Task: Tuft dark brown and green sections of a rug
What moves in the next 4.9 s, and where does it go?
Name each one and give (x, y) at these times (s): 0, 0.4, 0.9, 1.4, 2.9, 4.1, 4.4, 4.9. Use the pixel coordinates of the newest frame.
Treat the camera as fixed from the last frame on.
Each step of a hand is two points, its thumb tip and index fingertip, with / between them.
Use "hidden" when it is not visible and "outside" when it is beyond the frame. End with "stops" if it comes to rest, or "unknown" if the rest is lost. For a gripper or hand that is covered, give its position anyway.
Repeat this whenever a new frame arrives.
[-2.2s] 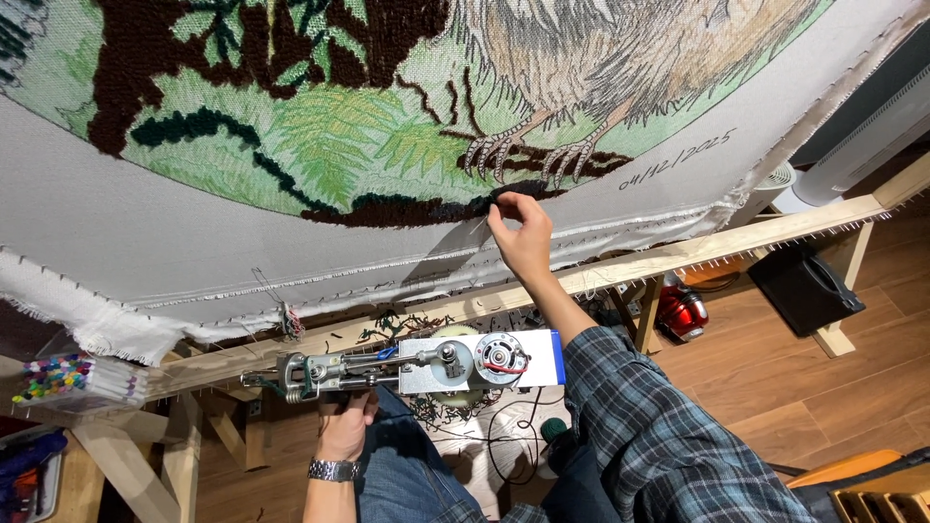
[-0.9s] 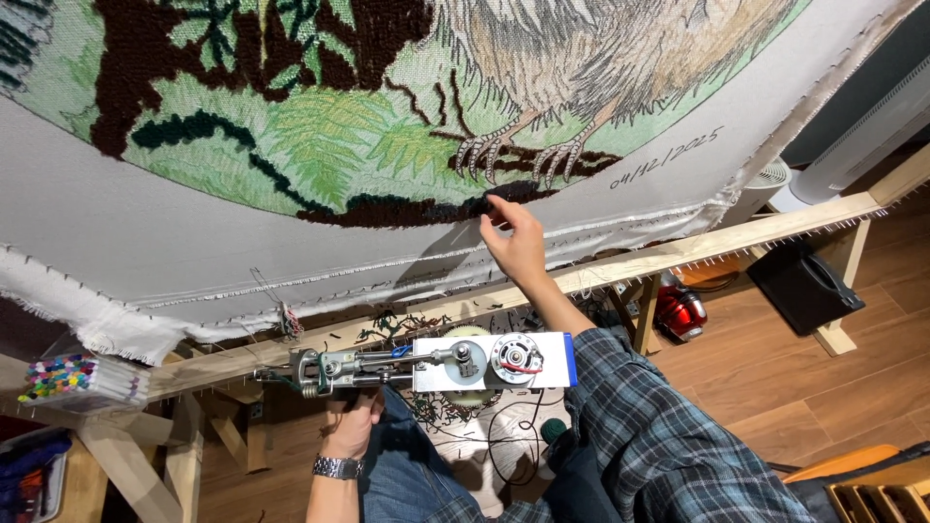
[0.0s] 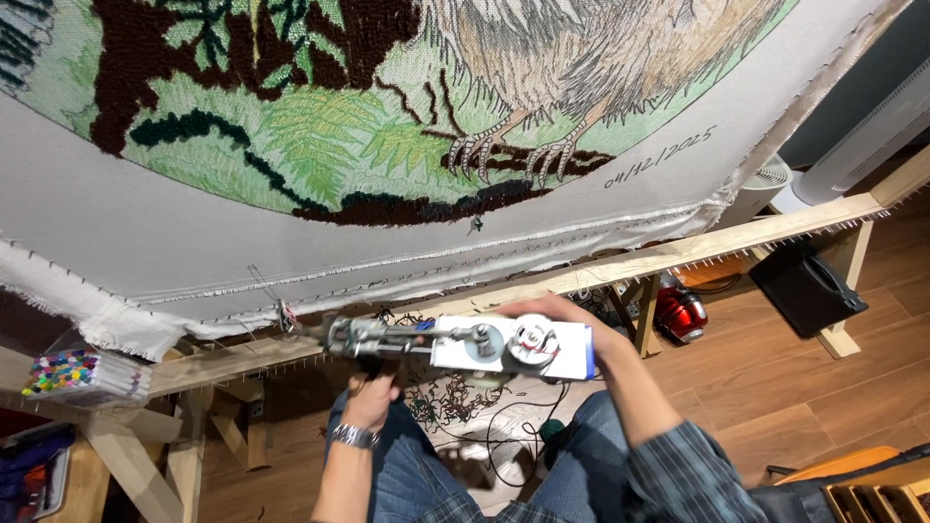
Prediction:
silver and blue tufting gun: (459, 344) (550, 317) (657, 325) (679, 315) (647, 307) (641, 299) (644, 297) (621, 288)
left hand: (398, 358)/(404, 374) (461, 322)/(464, 338) (494, 231)/(502, 248) (499, 231)/(486, 230) (547, 299)/(529, 277) (550, 288)/(530, 310) (541, 296)/(530, 306) (529, 280)/(520, 281)
right hand: (520, 342)/(495, 311) (603, 406)/(610, 336) (677, 391)/(681, 380) (691, 380)/(692, 377) (660, 370)/(662, 368) (654, 361)/(658, 359) (656, 359)/(655, 358) (635, 355)/(657, 343)

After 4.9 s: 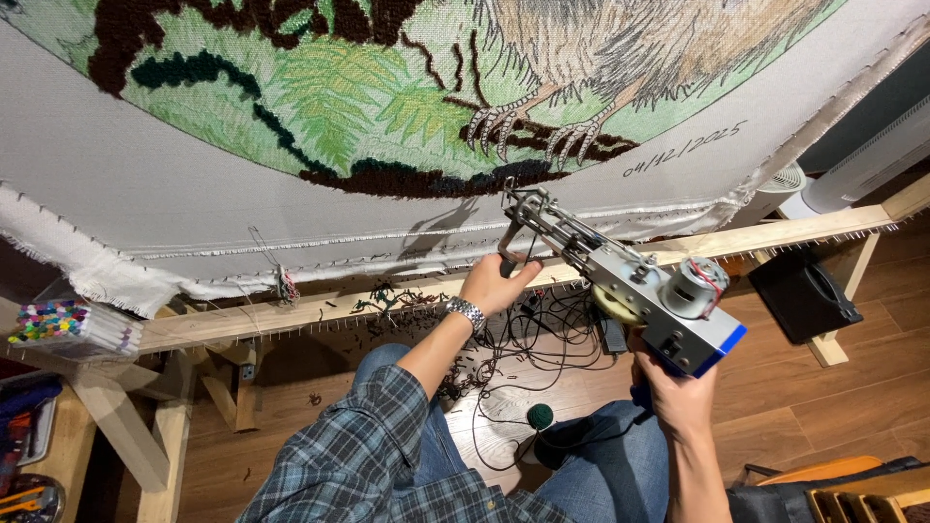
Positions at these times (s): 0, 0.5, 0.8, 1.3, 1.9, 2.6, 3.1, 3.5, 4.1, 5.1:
silver and blue tufting gun: (634, 282) (618, 267) (618, 266) (589, 252) (589, 249) (595, 243) (653, 279) (649, 274) (625, 258) (629, 263)
left hand: (540, 266)/(530, 266) (528, 261)/(514, 257) (527, 261)/(513, 255) (505, 234)/(494, 252) (496, 225)/(477, 248) (498, 223)/(482, 244) (569, 253)/(576, 260) (551, 268)/(561, 274) (545, 264)/(533, 270) (550, 261)/(543, 255)
right hand: (641, 351)/(664, 341) (630, 319)/(639, 335) (621, 321)/(633, 333) (582, 310)/(597, 299) (589, 316)/(605, 296) (592, 300)/(599, 297) (656, 346)/(671, 356) (651, 342)/(669, 354) (632, 318)/(638, 341) (637, 330)/(647, 329)

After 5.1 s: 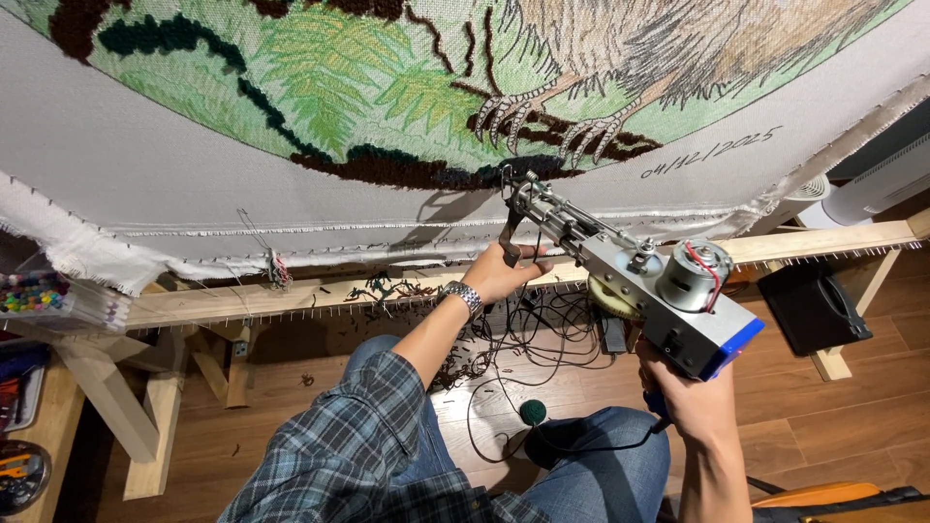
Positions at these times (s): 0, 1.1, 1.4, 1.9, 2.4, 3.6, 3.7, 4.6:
silver and blue tufting gun: (636, 273) (562, 252) (590, 259) (593, 254) (613, 262) (624, 271) (621, 268) (589, 253)
left hand: (552, 264)/(546, 256) (506, 228)/(499, 225) (501, 219)/(489, 235) (505, 216)/(487, 232) (537, 230)/(527, 216) (539, 263)/(543, 264) (544, 262)/(536, 259) (513, 236)/(505, 223)
right hand: (640, 347)/(651, 346) (569, 328)/(582, 329) (569, 321)/(572, 338) (566, 317)/(562, 318) (593, 330)/(595, 346) (613, 343)/(623, 349) (609, 335)/(614, 355) (573, 318)/(569, 325)

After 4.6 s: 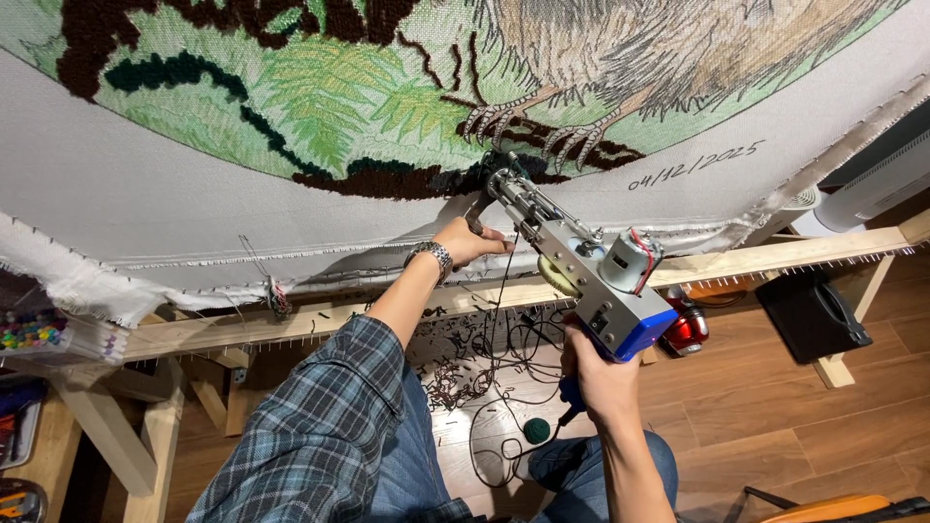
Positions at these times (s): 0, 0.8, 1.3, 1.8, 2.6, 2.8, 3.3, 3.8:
silver and blue tufting gun: (584, 267) (607, 271) (657, 302) (619, 327) (587, 338) (586, 341) (585, 340) (594, 342)
left hand: (509, 254)/(500, 241) (534, 251)/(539, 246) (550, 273)/(572, 271) (527, 302)/(529, 300) (497, 318)/(492, 327) (492, 325)/(477, 339) (488, 314)/(487, 314) (497, 322)/(480, 337)
right hand: (572, 332)/(568, 339) (597, 341)/(611, 355) (645, 385)/(659, 402) (618, 408)/(615, 408) (593, 407)/(613, 417) (594, 409)/(614, 409) (590, 404)/(600, 410) (602, 405)/(619, 403)

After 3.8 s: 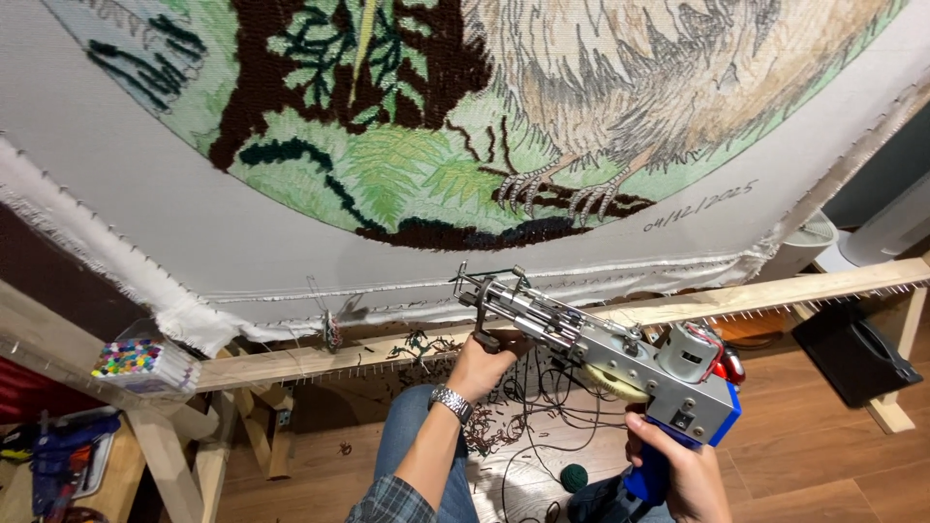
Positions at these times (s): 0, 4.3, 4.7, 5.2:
silver and blue tufting gun: (616, 360) (546, 339) (525, 280) (488, 189)
left hand: (526, 347)/(512, 361) (441, 324)/(452, 323) (403, 263)/(416, 266) (330, 179)/(369, 176)
right hand: (626, 416)/(643, 415) (551, 408)/(573, 420) (518, 382)/(527, 362) (472, 306)/(462, 265)

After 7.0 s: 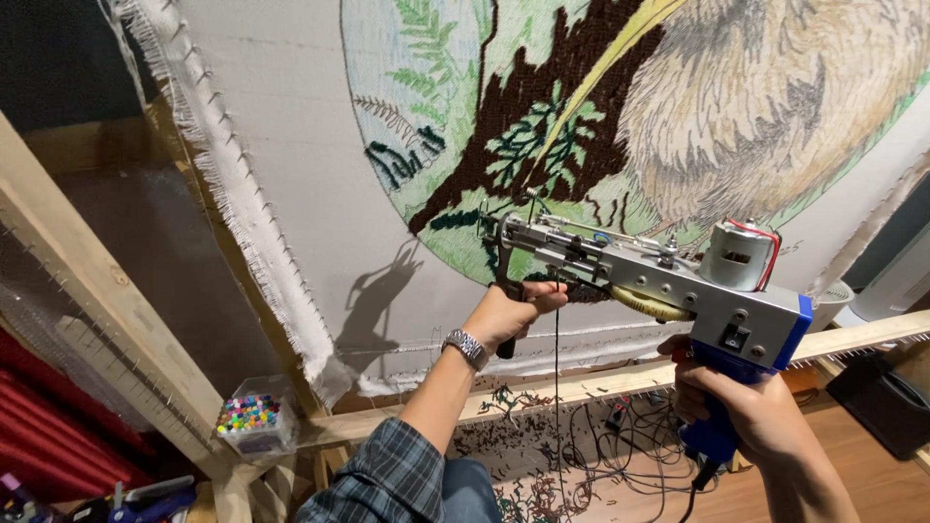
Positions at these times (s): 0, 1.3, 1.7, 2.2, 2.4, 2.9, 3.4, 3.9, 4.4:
silver and blue tufting gun: (660, 282) (617, 239) (615, 236) (599, 239) (575, 246) (580, 235) (569, 240) (591, 234) (633, 269)
left hand: (553, 306)/(563, 295) (534, 255)/(538, 251) (535, 249)/(541, 248) (531, 246)/(536, 244) (517, 246)/(524, 241) (499, 249)/(510, 237) (508, 235)/(511, 230) (512, 237)/(516, 237) (538, 267)/(545, 258)
right hand: (683, 370)/(670, 357) (630, 326)/(614, 312) (623, 324)/(614, 310) (599, 322)/(609, 329) (586, 324)/(588, 281) (589, 310)/(593, 295) (584, 321)/(599, 303) (590, 313)/(579, 299) (648, 357)/(634, 334)

